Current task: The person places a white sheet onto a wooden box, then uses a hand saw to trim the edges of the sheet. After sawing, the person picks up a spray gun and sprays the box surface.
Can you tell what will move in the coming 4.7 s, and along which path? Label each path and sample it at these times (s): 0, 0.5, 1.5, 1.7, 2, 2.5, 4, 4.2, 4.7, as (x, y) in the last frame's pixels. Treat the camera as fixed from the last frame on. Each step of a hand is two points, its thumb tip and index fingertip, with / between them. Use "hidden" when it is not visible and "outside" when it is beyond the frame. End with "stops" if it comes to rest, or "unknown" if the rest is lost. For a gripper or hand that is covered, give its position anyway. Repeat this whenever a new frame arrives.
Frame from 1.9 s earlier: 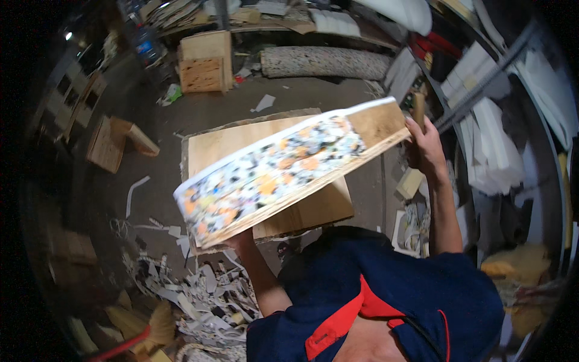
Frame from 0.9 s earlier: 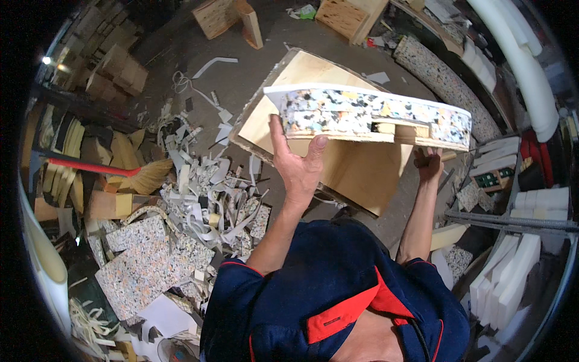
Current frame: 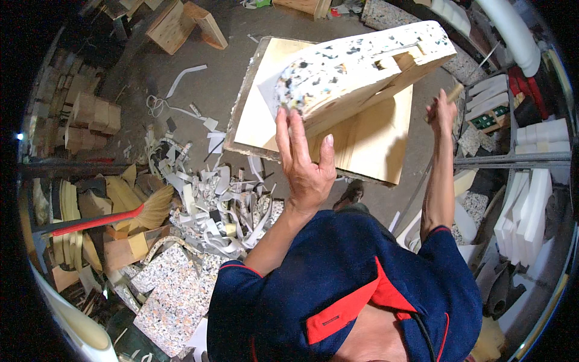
foam-padded plywood box panel: (362, 77) (324, 104) stops
long saw knife with wooden handle: (458, 91) (394, 148) (309, 170) (310, 170) (305, 178) (306, 180) (298, 157) (307, 170) (301, 158)
white foam edge strip: hidden (263, 81) (272, 65) (271, 68) (270, 71) (272, 76) (260, 89) (264, 91) (264, 97)
left hand: (325, 138)/(290, 111) (291, 126)/(268, 111) (265, 72)/(263, 63) (266, 72)/(263, 63) (261, 69)/(260, 63) (263, 69)/(261, 63) (254, 70)/(253, 67) (257, 66)/(256, 68) (255, 61)/(256, 64)
right hand: (442, 89)/(438, 96) (393, 181)/(403, 148) (300, 210)/(318, 174) (300, 210)/(317, 173) (296, 213)/(311, 178) (295, 213)/(310, 181) (302, 195)/(306, 169) (306, 198)/(310, 175) (303, 185)/(305, 159)

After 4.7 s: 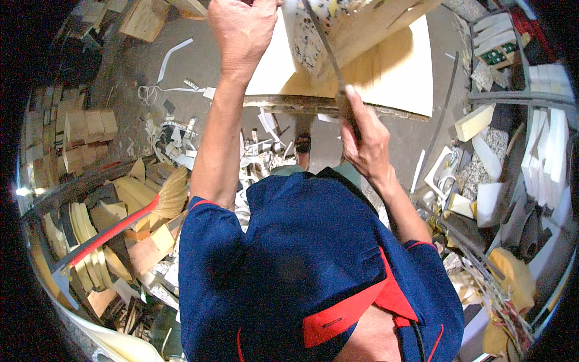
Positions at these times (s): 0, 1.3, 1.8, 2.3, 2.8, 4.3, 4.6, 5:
foam-padded plywood box panel: (348, 29) (348, 29) (348, 29) (348, 29) (348, 29) outside outside outside
long saw knife with wooden handle: (341, 86) (338, 104) (333, 104) (329, 100) (330, 99) outside hidden (468, 32)
white foam edge strip: (288, 14) hidden hidden (277, 30) (271, 31) hidden hidden hidden
left hand: outside outside outside outside outside (312, 72)/(317, 71) (265, 82)/(274, 77) (310, 24)/(282, 4)
right hand: (347, 120)/(348, 85) (343, 134)/(344, 109) (338, 133)/(338, 107) (336, 131)/(336, 106) (339, 134)/(339, 109) outside outside (468, 23)/(452, 14)

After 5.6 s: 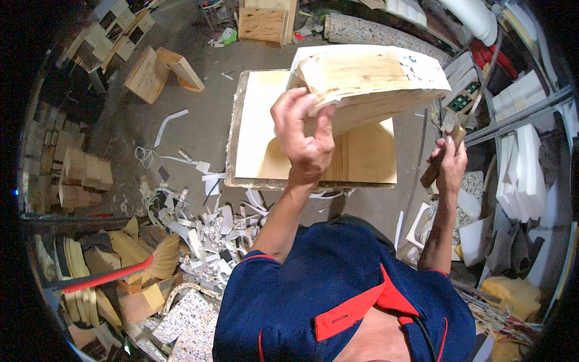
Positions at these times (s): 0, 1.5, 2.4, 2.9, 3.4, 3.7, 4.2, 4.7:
foam-padded plywood box panel: (369, 89) (344, 91) (344, 91) (344, 91) (344, 91) (350, 80) (328, 76) (335, 89)
long saw knife with wooden handle: (461, 127) (339, 166) (326, 154) (322, 165) (461, 168) (442, 128) (416, 102) (418, 54)
left hand: (328, 109)/(308, 95) (298, 37)/(293, 31) (288, 30)/(289, 30) (279, 31)/(279, 26) (212, 92)/(206, 84) (295, 111)/(259, 96) (293, 114)/(272, 108) (284, 151)/(297, 146)
right hand: (448, 136)/(445, 131) (339, 209)/(351, 158) (324, 198)/(334, 142) (326, 208)/(329, 152) (438, 182)/(438, 176) (429, 126)/(424, 128) (407, 97)/(401, 95) (429, 36)/(421, 29)

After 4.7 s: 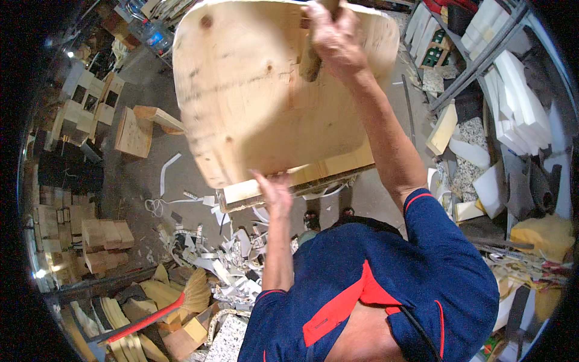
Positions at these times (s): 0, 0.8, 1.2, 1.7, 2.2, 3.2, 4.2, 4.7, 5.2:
foam-padded plywood box panel: (280, 95) (309, 137) stops
long saw knife with wooden handle: (321, 32) (380, 178) (380, 337) (374, 354) outside (412, 353) (417, 334) stops
long white foam sheet: hidden hidden hidden (479, 319) (479, 319) (504, 318) hidden hidden hidden
left hand: (251, 169)/(267, 160) (311, 195)/(313, 196) (298, 224)/(292, 225) (394, 263)/(388, 255) (439, 332)/(437, 323) (481, 335)/(485, 332) (391, 320)/(393, 310) stops
right hand: (317, 9)/(316, 5) (371, 179)/(378, 175) (371, 328)/(377, 330) (362, 346)/(365, 347) (360, 361)/(360, 361) (397, 351)/(401, 350) (406, 332)/(406, 331) (414, 329)/(413, 326) (416, 331)/(412, 327)

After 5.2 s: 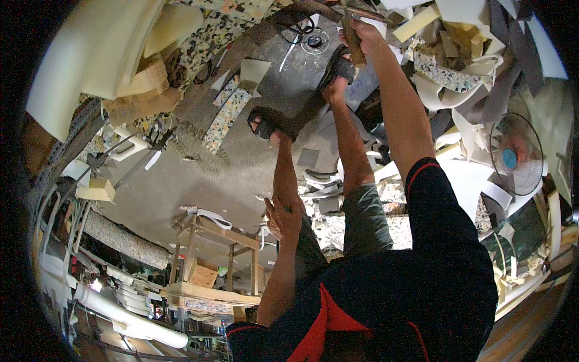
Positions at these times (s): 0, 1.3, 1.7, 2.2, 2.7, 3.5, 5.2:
long saw knife with wooden handle: (351, 34) (265, 66) (243, 73) (243, 73) hidden hidden hidden
metal spray gun with coiled hose: (156, 131) (156, 131) (156, 131) (157, 125) (169, 222) outside (159, 314)
left hand: (295, 202)/(272, 196) (295, 207)/(278, 203) (295, 207)/(281, 205) (281, 213)/(268, 211) (288, 200)/(275, 202) outside (201, 268)/(209, 260)
right hand: (351, 20)/(342, 23) (264, 54)/(274, 45) (227, 110)/(232, 88) (167, 132)/(175, 117) (183, 209)/(174, 193) (222, 361)/(213, 358) (156, 312)/(156, 303)

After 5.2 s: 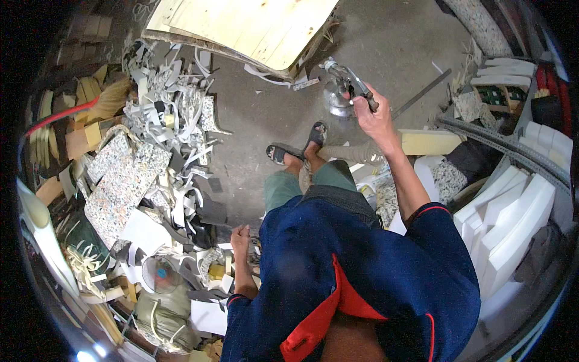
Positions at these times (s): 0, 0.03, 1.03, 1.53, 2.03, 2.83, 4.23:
metal spray gun with coiled hose: (344, 91) (344, 90) (370, 64) (395, 20) (391, 18) outside outside
left hand: (247, 226)/(243, 227) (247, 226)/(244, 227) (242, 213)/(242, 216) (244, 212)/(244, 216) (249, 209)/(248, 213) (240, 161)/(241, 165) (391, 147)/(394, 151)
right hand: (349, 96)/(349, 85) (348, 98)/(348, 87) (383, 56)/(380, 70) (405, 11)/(400, 21) (406, 1)/(401, 16) outside/(386, 3) outside

